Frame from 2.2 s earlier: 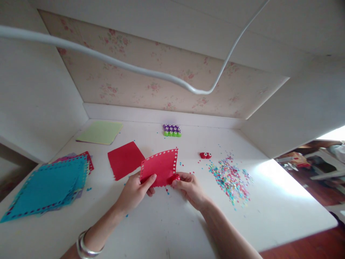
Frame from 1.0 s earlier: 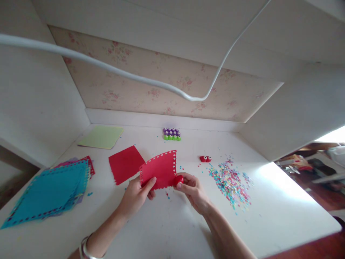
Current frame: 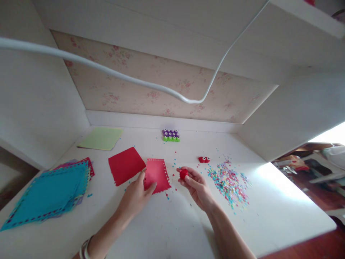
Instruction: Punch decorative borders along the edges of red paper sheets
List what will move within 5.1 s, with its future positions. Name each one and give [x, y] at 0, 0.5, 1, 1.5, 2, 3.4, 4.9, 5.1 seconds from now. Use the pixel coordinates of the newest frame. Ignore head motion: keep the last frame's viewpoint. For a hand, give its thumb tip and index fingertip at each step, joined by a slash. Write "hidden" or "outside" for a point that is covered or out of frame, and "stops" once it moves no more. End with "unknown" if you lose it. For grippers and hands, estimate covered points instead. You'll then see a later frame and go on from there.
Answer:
red craft punch: [183, 174] [172, 187] [173, 182] [180, 176] [184, 178] [197, 177] [205, 172] [208, 173]
left hand: [155, 181]/[149, 172] [162, 188]/[166, 182] [160, 187]/[163, 188] [161, 188]/[164, 188] [164, 190]/[167, 191] [168, 191]/[170, 196] [196, 178]/[197, 179] [204, 176]/[206, 174]
right hand: [185, 177]/[183, 169] [175, 180]/[168, 189] [176, 172]/[167, 188] [185, 174]/[177, 170] [182, 183]/[182, 175] [198, 172]/[192, 173] [210, 168]/[200, 168] [211, 169]/[204, 168]

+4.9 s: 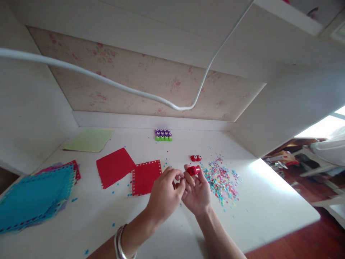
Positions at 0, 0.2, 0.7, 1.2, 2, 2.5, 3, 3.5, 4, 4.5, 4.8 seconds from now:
red paper sheet with punched border: [147, 177] [147, 177] [147, 177] [147, 177] [147, 178] [146, 181] [144, 172] [141, 167] [143, 168] [146, 171] [148, 174]
red craft punch: [193, 170] [196, 171] [196, 169] [206, 155] [202, 158] stops
green craft punch: [170, 139] [170, 139] [170, 139] [170, 139] [170, 139] [170, 139] [174, 146] [171, 174] [167, 176] stops
left hand: [183, 178]/[185, 178] [191, 175]/[193, 173] [190, 172]/[192, 174] [172, 190]/[177, 190] [140, 184]/[137, 174] [135, 186]/[135, 169] [141, 180]/[140, 176] [143, 178]/[142, 175] [146, 181]/[147, 181] [146, 183]/[149, 184] [146, 184]/[149, 183]
right hand: [198, 167]/[188, 167] [198, 168]/[191, 167] [199, 166]/[192, 163] [206, 152]/[205, 156] [205, 150]/[202, 152] [173, 142]/[168, 137] [175, 146]/[175, 144] [176, 172]/[171, 167] [170, 180]/[168, 172] stops

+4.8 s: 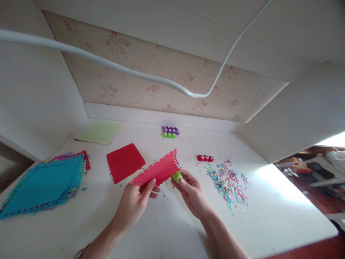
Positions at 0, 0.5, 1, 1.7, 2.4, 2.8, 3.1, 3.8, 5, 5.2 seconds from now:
green craft punch: [177, 177] [178, 179] [180, 178] [181, 177] [184, 177] [185, 177] [185, 177] [186, 179] [181, 184] [176, 189]
left hand: [156, 181]/[158, 180] [154, 182]/[155, 182] [158, 183]/[158, 191] [161, 184]/[160, 192] [161, 185]/[159, 192] [161, 186]/[159, 194] [161, 186]/[159, 194] [161, 187]/[159, 197] [158, 182]/[156, 190] [156, 179]/[155, 187]
right hand: [180, 180]/[177, 171] [179, 183]/[178, 171] [180, 180]/[178, 171] [181, 178]/[177, 172] [179, 183]/[176, 174] [180, 181]/[178, 176] [179, 182]/[177, 178] [179, 180]/[178, 185] [174, 187]/[172, 187] [170, 194]/[169, 184]

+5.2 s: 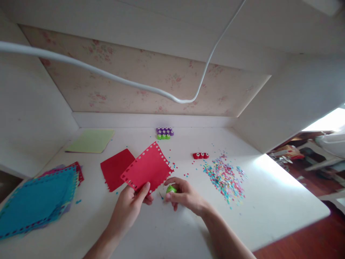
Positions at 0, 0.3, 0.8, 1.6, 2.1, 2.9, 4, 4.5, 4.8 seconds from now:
red paper sheet with punched border: [148, 168] [149, 168] [151, 170] [150, 168] [145, 166] [140, 165] [142, 168] [141, 166] [140, 166]
green craft punch: [171, 190] [182, 177] [214, 154] [209, 152] [205, 152] stops
green craft punch: [168, 137] [168, 137] [168, 137] [168, 137] [169, 139] [161, 176] [158, 181] stops
left hand: [150, 183]/[150, 191] [149, 182]/[149, 188] [151, 183]/[150, 189] [148, 181]/[149, 186] [146, 179]/[146, 182] [146, 179]/[148, 177] [149, 182]/[152, 182] stops
right hand: [165, 196]/[165, 186] [178, 182]/[177, 173] [214, 156]/[213, 152] [189, 139]/[184, 136] [171, 140]/[169, 138] [165, 179]/[164, 170] [160, 185]/[158, 178] [158, 187]/[157, 179] [158, 187]/[157, 180]

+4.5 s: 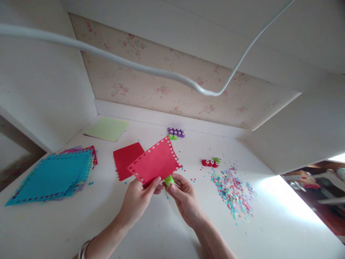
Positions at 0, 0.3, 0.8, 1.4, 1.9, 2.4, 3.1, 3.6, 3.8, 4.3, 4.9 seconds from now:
red paper sheet with punched border: [154, 162] [153, 161] [156, 163] [160, 166] [158, 164] [157, 165] [160, 170] [161, 170] [161, 170] [160, 171] [162, 174]
green craft punch: [169, 181] [169, 181] [169, 182] [173, 178] [175, 178] [176, 178] [180, 177] [180, 177] [181, 179] stops
left hand: [161, 179]/[161, 179] [160, 178]/[160, 179] [161, 179]/[161, 183] [163, 182]/[163, 188] [163, 181]/[163, 184] [163, 181]/[163, 186] [164, 183]/[163, 192] [165, 184]/[164, 191] [165, 183]/[164, 192] [166, 184]/[163, 195] [168, 186]/[166, 193]
right hand: [171, 186]/[169, 177] [171, 186]/[168, 178] [171, 187]/[169, 178] [173, 183]/[173, 175] [175, 182]/[176, 176] [176, 182]/[177, 175] [179, 180]/[178, 175] [178, 180]/[175, 179] [177, 181]/[176, 177] [178, 180]/[176, 180] [178, 180]/[177, 184]

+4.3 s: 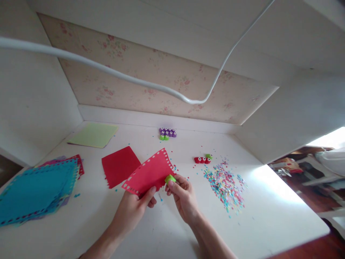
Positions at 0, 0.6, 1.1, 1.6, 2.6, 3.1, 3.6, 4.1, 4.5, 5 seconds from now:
red paper sheet with punched border: [150, 174] [152, 177] [151, 172] [145, 163] [151, 167] [149, 166] [141, 161] [138, 162] [136, 164] [139, 166]
green craft punch: [170, 180] [173, 181] [168, 183] [170, 180] [204, 151] [202, 156] stops
green craft punch: [167, 137] [167, 137] [167, 137] [167, 137] [167, 137] [167, 137] [165, 138] [166, 158] [156, 182] [154, 183]
left hand: [156, 187]/[154, 199] [159, 189]/[157, 196] [153, 184]/[154, 191] [149, 180]/[148, 185] [151, 181]/[148, 190] [149, 179]/[146, 191] [144, 175]/[144, 180] [144, 176]/[145, 180] [145, 178]/[147, 179] [149, 180]/[151, 181]
right hand: [168, 181]/[167, 181] [169, 182]/[169, 185] [166, 186]/[164, 182] [168, 183]/[168, 175] [205, 153]/[201, 149] [205, 151]/[199, 148] [169, 141]/[163, 138] [169, 156]/[170, 151] [161, 183]/[159, 171] [158, 186]/[155, 176]

